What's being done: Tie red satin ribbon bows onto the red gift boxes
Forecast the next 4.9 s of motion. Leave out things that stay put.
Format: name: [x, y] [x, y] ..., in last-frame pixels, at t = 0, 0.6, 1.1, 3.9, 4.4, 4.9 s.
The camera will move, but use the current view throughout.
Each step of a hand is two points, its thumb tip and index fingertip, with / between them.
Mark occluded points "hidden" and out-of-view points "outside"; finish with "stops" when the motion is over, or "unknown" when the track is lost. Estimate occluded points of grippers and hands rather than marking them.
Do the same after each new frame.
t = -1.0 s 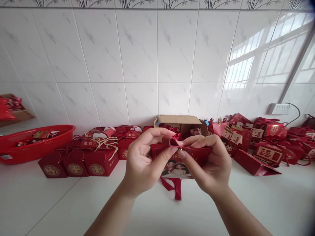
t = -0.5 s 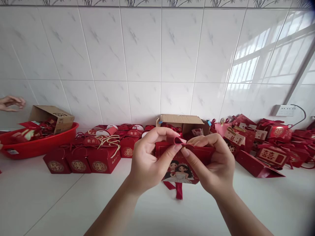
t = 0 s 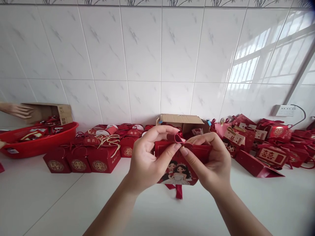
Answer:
left hand: [179, 144]/[178, 134] [179, 146]/[181, 137] [175, 141]/[178, 138] [152, 127]/[148, 121] [141, 138]/[137, 139] [110, 131]/[111, 127]
right hand: [184, 149]/[195, 148] [186, 152]/[197, 150] [173, 154]/[178, 146] [202, 146]/[203, 151] unknown

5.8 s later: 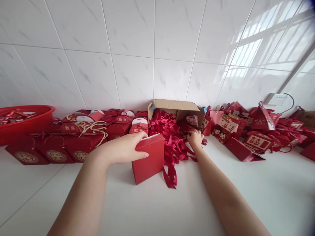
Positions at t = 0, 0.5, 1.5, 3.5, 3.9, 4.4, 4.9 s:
left hand: [147, 153]/[147, 146] [157, 118]/[157, 120] [178, 136]/[170, 121] [151, 139]/[144, 133] [163, 120]/[148, 96] [172, 129]/[167, 132] [173, 134]/[169, 137]
right hand: [189, 134]/[187, 132] [204, 113]/[200, 113] [180, 137]/[186, 122] [170, 151]/[169, 153] [182, 137]/[182, 138] [184, 139]/[182, 144] [184, 140]/[185, 140]

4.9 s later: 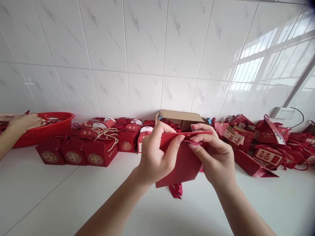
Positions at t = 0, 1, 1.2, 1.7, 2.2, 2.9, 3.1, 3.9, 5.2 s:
left hand: [181, 136]/[178, 139] [161, 125]/[163, 125] [168, 130]/[157, 105] [173, 145]/[190, 140] [182, 144]/[196, 140] [185, 159]/[199, 157] [185, 158]/[198, 162] [186, 160]/[196, 149] [188, 149]/[186, 138]
right hand: [190, 143]/[191, 143] [188, 145]/[195, 143] [179, 160]/[187, 156] [188, 156]/[195, 154] [195, 155]/[203, 153] [202, 156]/[209, 163] [202, 159]/[211, 165] [208, 163]/[220, 175] [194, 147]/[217, 156]

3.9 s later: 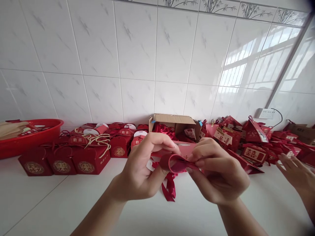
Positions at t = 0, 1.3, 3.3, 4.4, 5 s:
left hand: [172, 163]/[178, 152] [175, 153]/[174, 142] [173, 156]/[174, 151] [138, 141]/[140, 134] [148, 162]/[149, 165]
right hand: [192, 164]/[199, 174] [182, 150]/[201, 157] [224, 133]/[233, 133] [190, 169]/[185, 169] [194, 137]/[190, 134]

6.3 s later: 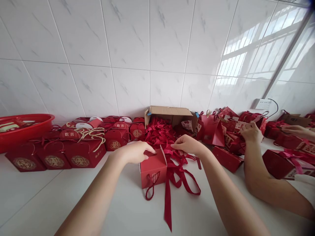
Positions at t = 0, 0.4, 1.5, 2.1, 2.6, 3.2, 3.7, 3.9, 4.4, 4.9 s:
left hand: [147, 158]/[155, 154] [148, 161]/[155, 157] [146, 161]/[157, 157] [159, 144]/[157, 150] [152, 132]/[150, 133] [145, 156]/[146, 152] [143, 159]/[145, 159] [141, 159]/[142, 158] [140, 161]/[142, 159] [142, 164]/[141, 173]
right hand: [170, 147]/[179, 153] [168, 147]/[178, 155] [167, 150]/[175, 158] [162, 148]/[165, 151] [175, 137]/[175, 141] [206, 123]/[204, 131] [167, 137]/[171, 150] [155, 149]/[161, 158] [154, 159]/[162, 165] [149, 165]/[158, 171]

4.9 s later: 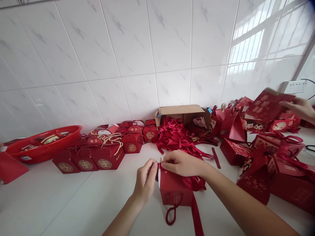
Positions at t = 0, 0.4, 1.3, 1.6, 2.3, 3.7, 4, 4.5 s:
left hand: [157, 164]/[157, 173] [143, 172]/[137, 175] [161, 164]/[154, 176] [161, 166]/[152, 177] [161, 166]/[153, 177] [162, 169]/[153, 175] [163, 169]/[153, 175] [161, 167]/[152, 175]
right hand: [163, 165]/[173, 171] [177, 141]/[177, 145] [192, 164]/[198, 171] [186, 158]/[200, 166] [197, 167]/[196, 171] [185, 165]/[197, 172] stops

